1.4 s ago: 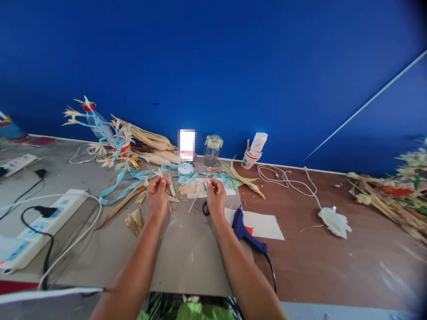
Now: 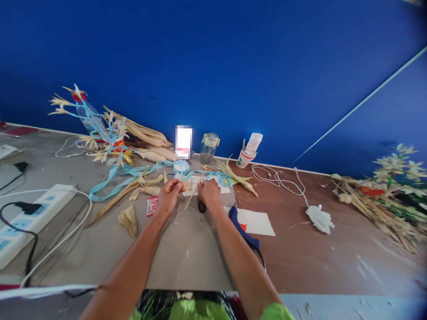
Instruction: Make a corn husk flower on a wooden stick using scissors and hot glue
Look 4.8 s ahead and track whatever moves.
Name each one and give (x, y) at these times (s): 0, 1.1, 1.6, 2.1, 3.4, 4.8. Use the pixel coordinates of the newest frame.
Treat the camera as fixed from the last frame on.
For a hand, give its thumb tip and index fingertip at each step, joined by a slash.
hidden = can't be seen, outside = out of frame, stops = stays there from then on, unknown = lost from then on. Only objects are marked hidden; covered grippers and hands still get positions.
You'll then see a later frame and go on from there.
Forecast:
right hand: (201, 183)/(203, 186) (208, 173)/(202, 173) unknown

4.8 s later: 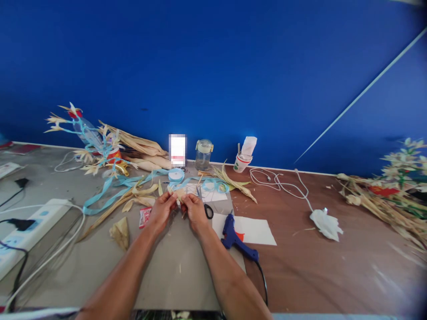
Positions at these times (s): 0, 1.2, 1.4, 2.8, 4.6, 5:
right hand: (183, 196)/(183, 203) (186, 195)/(185, 201) (184, 195)/(183, 202) (182, 197)/(183, 201) (203, 187)/(201, 195) (205, 182)/(201, 189)

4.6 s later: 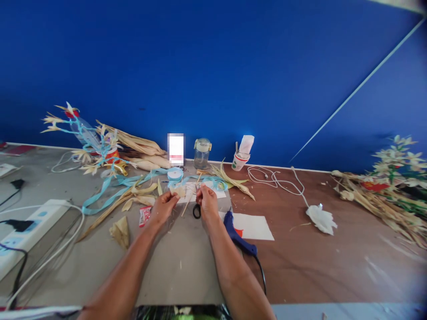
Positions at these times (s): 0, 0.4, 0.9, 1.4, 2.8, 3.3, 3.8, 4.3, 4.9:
black-handled scissors: (198, 204) (198, 204) (198, 202) (198, 201) (182, 204) stops
right hand: (201, 185)/(200, 193) (204, 180)/(200, 187) (198, 210)/(203, 205) (203, 208)/(205, 204) (179, 214)/(179, 207) (180, 213)/(179, 206) (180, 213)/(178, 207) (180, 211)/(178, 208) (178, 214)/(176, 209)

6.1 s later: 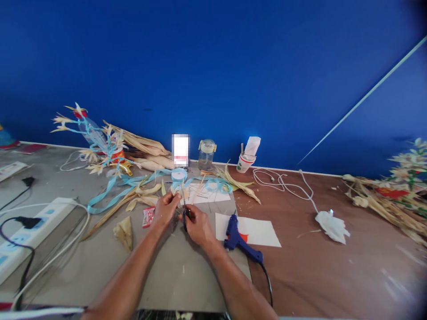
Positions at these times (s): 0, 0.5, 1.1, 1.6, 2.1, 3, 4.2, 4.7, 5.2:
small pale corn husk piece: (178, 193) (179, 193) (179, 193) (178, 192) (167, 187) (158, 186) (183, 194) (173, 192) (171, 190)
black-handled scissors: (185, 207) (186, 207) (186, 207) (186, 207) (186, 208) (184, 211) (199, 202) (186, 209) (183, 212)
left hand: (180, 194)/(179, 201) (181, 195)/(178, 203) (181, 195)/(178, 203) (181, 195)/(177, 203) (175, 192)/(174, 198) (166, 187)/(164, 195) (190, 200)/(187, 204) (178, 193)/(174, 203) (175, 191)/(171, 201)
right hand: (183, 216)/(180, 209) (184, 215)/(181, 209) (184, 214)/(181, 210) (184, 215)/(180, 209) (185, 215)/(180, 211) (182, 219)/(180, 214) (191, 205)/(198, 196) (182, 218)/(181, 212) (180, 221)/(178, 216)

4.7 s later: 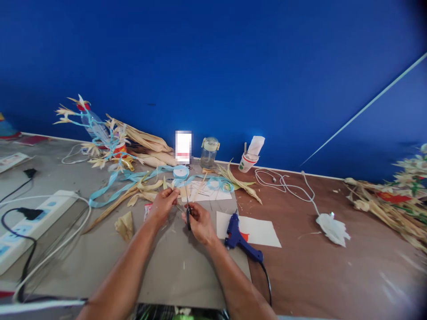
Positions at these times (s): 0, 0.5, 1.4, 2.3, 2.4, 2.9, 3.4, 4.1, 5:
small pale corn husk piece: (175, 188) (173, 187) (173, 186) (171, 186) (171, 186) (170, 185) (184, 190) stops
black-handled scissors: (187, 206) (184, 209) (186, 212) (185, 211) (185, 211) (185, 211) (203, 197) (204, 195) (207, 196)
left hand: (180, 190)/(176, 200) (177, 188)/(173, 198) (178, 189)/(174, 198) (176, 188)/(174, 197) (176, 188)/(174, 197) (176, 189)/(172, 197) (185, 193)/(183, 198) (187, 192)/(190, 198) (191, 198)/(186, 205)
right hand: (184, 214)/(183, 209) (181, 218)/(180, 212) (178, 216)/(177, 215) (178, 218)/(178, 214) (178, 218)/(178, 215) (180, 217)/(179, 215) (193, 204)/(200, 193) (198, 203)/(201, 192) (199, 199)/(204, 190)

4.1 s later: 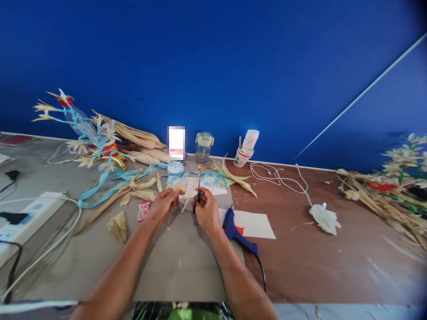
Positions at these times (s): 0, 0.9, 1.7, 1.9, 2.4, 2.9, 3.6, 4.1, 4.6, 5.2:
black-handled scissors: (198, 192) (202, 193) (197, 194) (182, 201) (181, 201) (181, 202) (184, 200) (194, 197) (193, 197) (192, 190)
left hand: (180, 189)/(184, 195) (185, 195)/(180, 202) (182, 192)/(180, 197) (179, 190)/(175, 192) (179, 190)/(176, 194) (179, 190)/(176, 192) (179, 190)/(175, 193) (180, 191)/(178, 198) (184, 196)/(177, 203) (183, 194)/(175, 203)
right hand: (192, 200)/(196, 189) (193, 196)/(199, 186) (190, 198)/(193, 190) (178, 210)/(179, 201) (180, 211)/(178, 203) (181, 211)/(177, 203) (182, 206)/(181, 198) (192, 205)/(198, 195) (193, 202)/(196, 198) (196, 197)/(196, 189)

